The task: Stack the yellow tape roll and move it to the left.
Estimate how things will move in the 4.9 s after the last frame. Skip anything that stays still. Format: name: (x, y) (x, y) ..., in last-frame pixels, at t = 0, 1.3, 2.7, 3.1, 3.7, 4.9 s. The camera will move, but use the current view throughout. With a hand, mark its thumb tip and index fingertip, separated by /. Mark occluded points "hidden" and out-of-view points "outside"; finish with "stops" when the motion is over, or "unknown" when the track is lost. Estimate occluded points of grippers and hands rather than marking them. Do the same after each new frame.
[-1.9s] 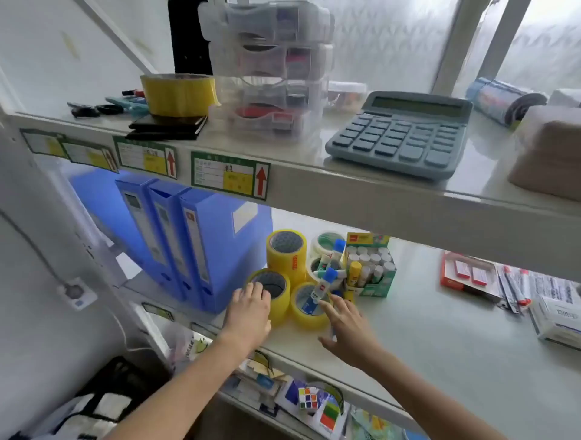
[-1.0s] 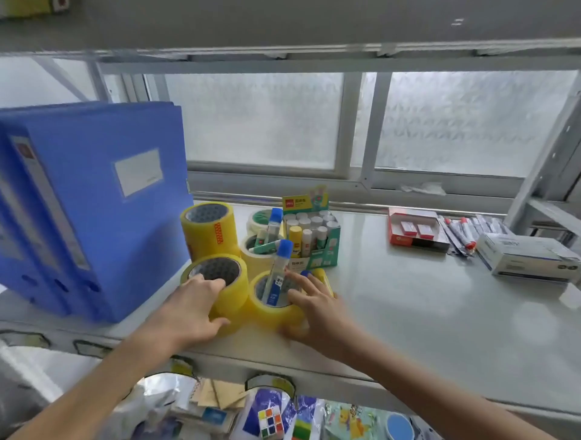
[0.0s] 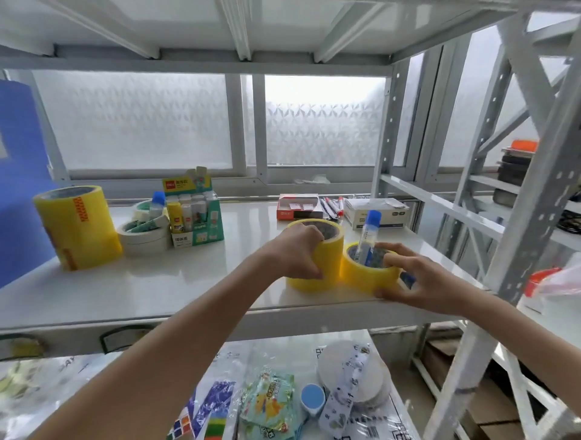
wide yellow tape roll: (316, 254) (345, 252) (337, 244) stops
narrow yellow tape roll: (370, 269) (394, 264) stops
stack of white tape rolls: (144, 239) (144, 239) (159, 233) (159, 233) (160, 240) (282, 235)
green and yellow glue stick display box: (193, 213) (193, 213) (194, 214) (193, 213) (199, 214) (317, 212)
clear glue bottle with blue cap: (368, 238) (398, 240) stops
clear glue bottle with blue cap: (156, 207) (156, 207) (154, 207) (156, 207) (165, 207) (287, 205)
glue bottle with blue label: (408, 278) (436, 273) stops
small green and white glue stick: (150, 225) (150, 225) hidden (158, 224) (164, 226) (281, 225)
left hand: (325, 275)/(317, 258) (342, 267)/(345, 220) (160, 242)/(135, 221) (176, 239)/(137, 218) (182, 243)/(158, 217) (292, 248)/(276, 220)
right hand: (374, 299)/(373, 280) (411, 286)/(411, 258) (201, 240)/(198, 194) (203, 238)/(197, 183) (209, 236)/(206, 184) (332, 217)/(330, 197)

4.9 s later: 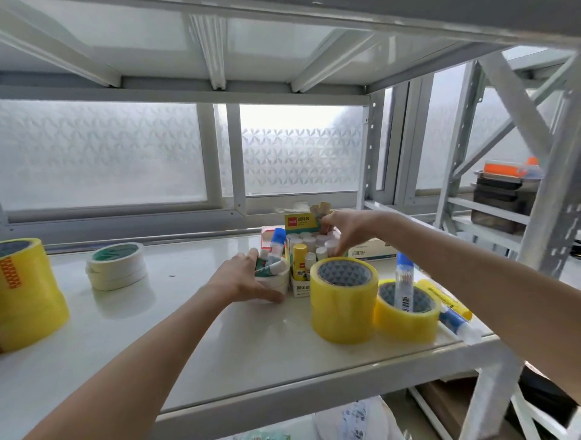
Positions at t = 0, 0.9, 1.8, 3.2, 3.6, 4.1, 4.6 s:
pair of yellow tape rolls with red labels: (25, 294) (25, 294) (25, 294) (27, 294) (27, 292) (117, 281) (127, 279)
stack of white tape rolls: (117, 266) (117, 266) (117, 266) (94, 284) (101, 294) (178, 285) (185, 284)
stack of white tape rolls: (271, 279) (304, 273) (315, 263) (303, 276) stops
green and yellow glue stick display box: (310, 252) (359, 244) (369, 242) (370, 236) stops
clear glue bottle with blue cap: (276, 246) (322, 243) (332, 242) stops
small green and white glue stick: (262, 260) hidden hidden (318, 252) stops
left hand: (285, 295)/(263, 261) (321, 287)/(305, 253) (322, 277)/(314, 251) (17, 329)/outside (19, 332)/outside (114, 315)/(86, 252) (124, 315)/(79, 256)
right hand: (327, 257)/(321, 233) (377, 264)/(365, 232) (384, 261)/(374, 238) (93, 303)/(95, 289) (94, 317)/(105, 298) (175, 309)/(181, 290) (181, 310)/(185, 286)

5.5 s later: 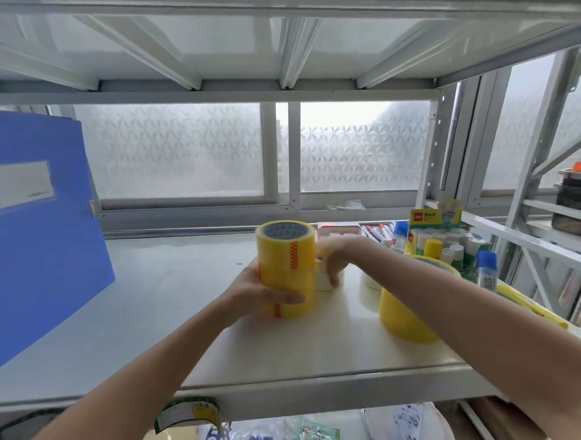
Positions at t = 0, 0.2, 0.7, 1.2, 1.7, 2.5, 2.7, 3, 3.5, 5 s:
pair of yellow tape rolls with red labels: (287, 269) (321, 272) (345, 273) (349, 276) (350, 278) (348, 277) (348, 278) (349, 277) (347, 277) (126, 274)
stack of white tape rolls: (325, 275) hidden hidden hidden hidden hidden hidden hidden hidden (337, 262)
left hand: (300, 301)/(296, 266) (333, 306)/(332, 271) (371, 306)/(345, 267) (373, 311)/(350, 270) (377, 310)/(344, 269) (368, 301)/(330, 268) (371, 303)/(332, 268) (373, 303)/(334, 269) (370, 301)/(333, 270) (145, 296)/(133, 279)
right hand: (331, 288)/(312, 261) (347, 276)/(329, 261) (360, 259)/(361, 256) (365, 242)/(358, 240) (339, 245)/(348, 243) (332, 271)/(346, 261) (329, 279)/(349, 266) (335, 281)/(348, 263) (335, 285)/(345, 265) (109, 271)/(111, 234)

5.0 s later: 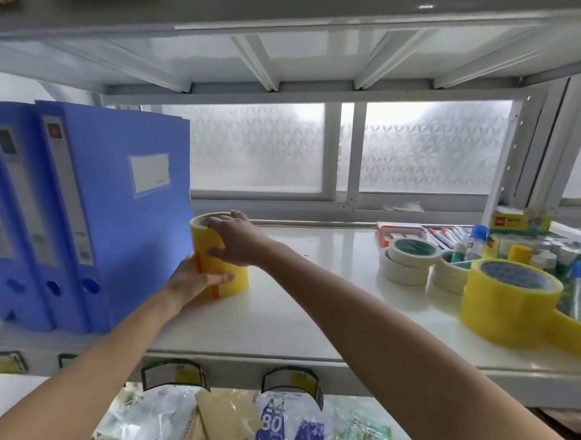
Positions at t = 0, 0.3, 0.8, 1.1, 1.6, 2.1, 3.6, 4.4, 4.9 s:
wide yellow tape roll: (509, 302) (509, 302) (514, 305) (506, 297) (432, 257) (217, 182) (213, 198) stops
narrow yellow tape roll: (565, 327) (565, 327) (565, 327) (565, 327) (565, 327) (565, 327) (565, 327) outside (513, 316)
clear glue bottle with blue cap: (576, 290) (576, 290) (576, 290) (576, 290) (576, 290) (576, 290) (576, 290) outside outside
left hand: (236, 276)/(224, 260) (233, 293)/(209, 281) (476, 333)/(446, 308) (544, 352)/(500, 309) (434, 296)/(426, 270) (230, 208)/(225, 190) (455, 319)/(422, 296) outside/(572, 322) (557, 328)/(519, 293)
right hand: (211, 250)/(210, 219) (231, 251)/(232, 212) (511, 288)/(526, 286) (537, 333)/(518, 305) (457, 289)/(457, 270) (229, 195)/(223, 177) (553, 298)/(555, 288) (565, 276)/outside (576, 273)/outside

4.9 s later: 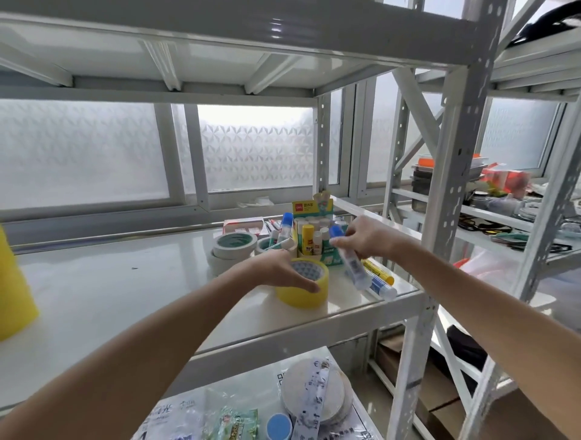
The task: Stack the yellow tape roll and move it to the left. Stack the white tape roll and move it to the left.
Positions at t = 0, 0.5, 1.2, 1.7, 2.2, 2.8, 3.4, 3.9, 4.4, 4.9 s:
narrow yellow tape roll: (303, 283) (304, 282) outside outside outside outside stops
stack of white tape rolls: (233, 252) (233, 252) (233, 252) hidden hidden (221, 252) (216, 253) (100, 287) (71, 300) (85, 293)
clear glue bottle with blue cap: (350, 258) (340, 286) hidden hidden (335, 280) stops
left hand: (319, 286)/(306, 264) (316, 294)/(300, 275) outside outside outside (238, 284)/(223, 259) (238, 273)/(217, 255) (129, 303)/(121, 283) (109, 313)/(68, 279) (243, 276)/(225, 263)
right hand: (328, 241)/(343, 250) (318, 257)/(330, 263) outside/(14, 170) outside outside/(17, 181) (239, 266)/(240, 247) (238, 268)/(228, 264) (115, 299)/(117, 293) (109, 298)/(88, 284) (272, 245)/(262, 235)

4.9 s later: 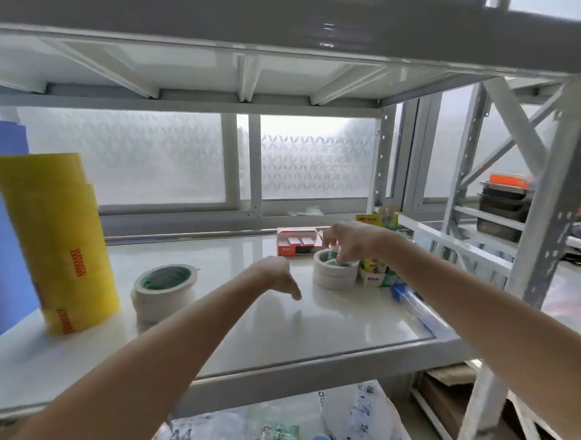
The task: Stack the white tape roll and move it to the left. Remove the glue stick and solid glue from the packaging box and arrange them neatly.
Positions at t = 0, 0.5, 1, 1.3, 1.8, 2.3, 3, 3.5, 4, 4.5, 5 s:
stack of white tape rolls: (335, 270) (343, 269) (333, 275) (328, 280) (308, 280) (302, 276) (299, 274) (246, 234) (157, 266) (152, 264) (151, 268)
clear glue bottle with blue cap: (346, 235) (349, 230) (343, 232) (349, 236) (337, 288) (337, 288) (337, 288) (337, 288) (337, 288) (337, 288) hidden
small green and white glue stick: (336, 260) (336, 259) (324, 258) (316, 258) (304, 257) hidden hidden (321, 280) (321, 280) (321, 280) hidden
small green and white glue stick: hidden hidden hidden hidden (302, 266) hidden hidden (176, 291) stops
left hand: (304, 289)/(285, 273) (352, 282)/(325, 261) (343, 291)/(328, 262) (348, 291)/(331, 265) (317, 295)/(303, 265) (317, 297)/(292, 263) (315, 295)/(290, 264) (263, 258)/(248, 234) (175, 290)/(163, 254) (163, 296)/(151, 248) (194, 238)/(171, 196)
right hand: (336, 260)/(325, 248) (350, 257)/(337, 252) (330, 257)/(319, 250) (326, 261)/(320, 245) (320, 256)/(319, 248) (329, 273)/(339, 269) (306, 291)/(299, 262) (264, 256)/(258, 217) (176, 292)/(175, 249) (158, 302)/(195, 236) (239, 273)/(243, 239)

